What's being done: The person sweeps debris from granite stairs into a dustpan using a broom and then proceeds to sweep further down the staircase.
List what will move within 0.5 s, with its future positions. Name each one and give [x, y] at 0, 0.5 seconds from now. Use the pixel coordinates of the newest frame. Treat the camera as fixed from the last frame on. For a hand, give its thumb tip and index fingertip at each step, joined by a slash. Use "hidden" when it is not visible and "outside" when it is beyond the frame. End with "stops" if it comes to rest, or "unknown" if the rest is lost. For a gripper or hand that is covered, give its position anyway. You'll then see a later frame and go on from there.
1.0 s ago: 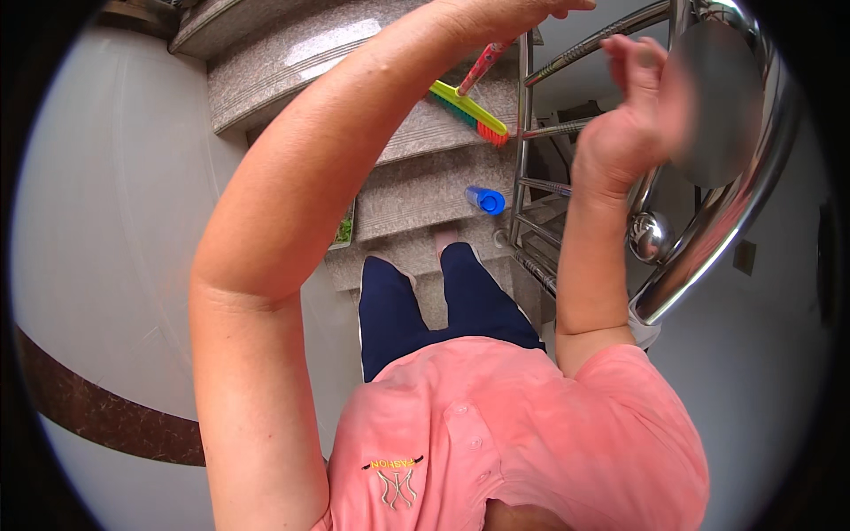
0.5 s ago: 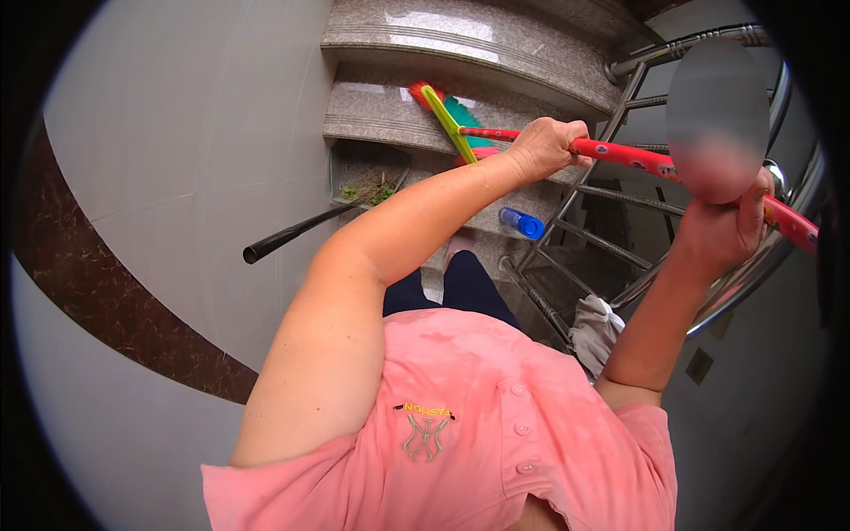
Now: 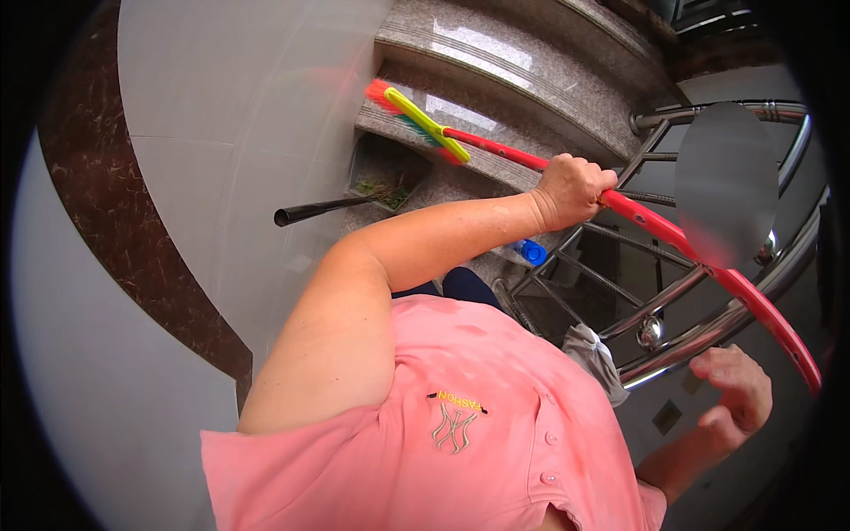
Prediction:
red-handled broom with green and orange bristles: [598, 194] [609, 217]
left hand: [606, 197]/[601, 190] [611, 219]/[608, 213]
right hand: [704, 421]/[724, 355] [759, 412]/[769, 416]

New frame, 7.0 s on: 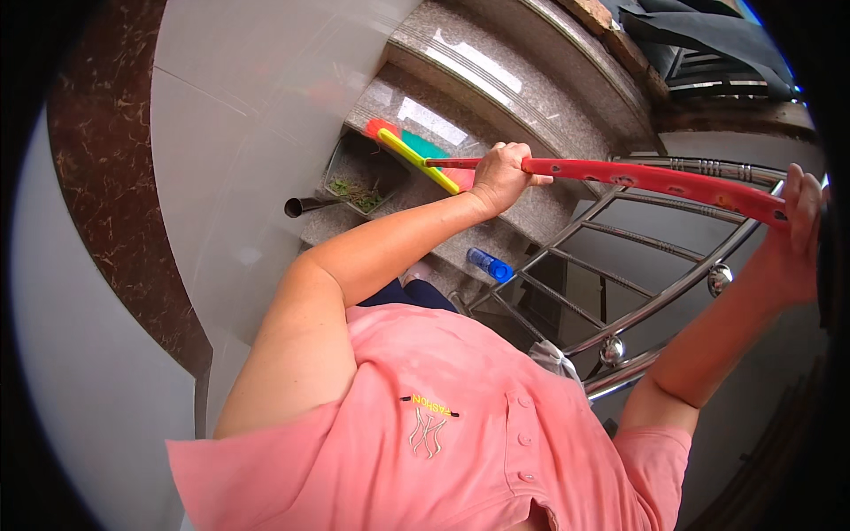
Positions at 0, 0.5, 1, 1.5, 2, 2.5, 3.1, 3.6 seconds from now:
red-handled broom with green and orange bristles: [545, 167] [597, 227] [708, 285] [631, 247] [554, 218] [511, 206] [450, 196] [429, 210]
left hand: [548, 179]/[526, 167] [581, 236]/[569, 216] [649, 254]/[669, 227] [661, 200]/[660, 146] outside/[342, 97] [312, 81]/[304, 141] [55, 253]/[85, 305] [116, 359]/[105, 357]

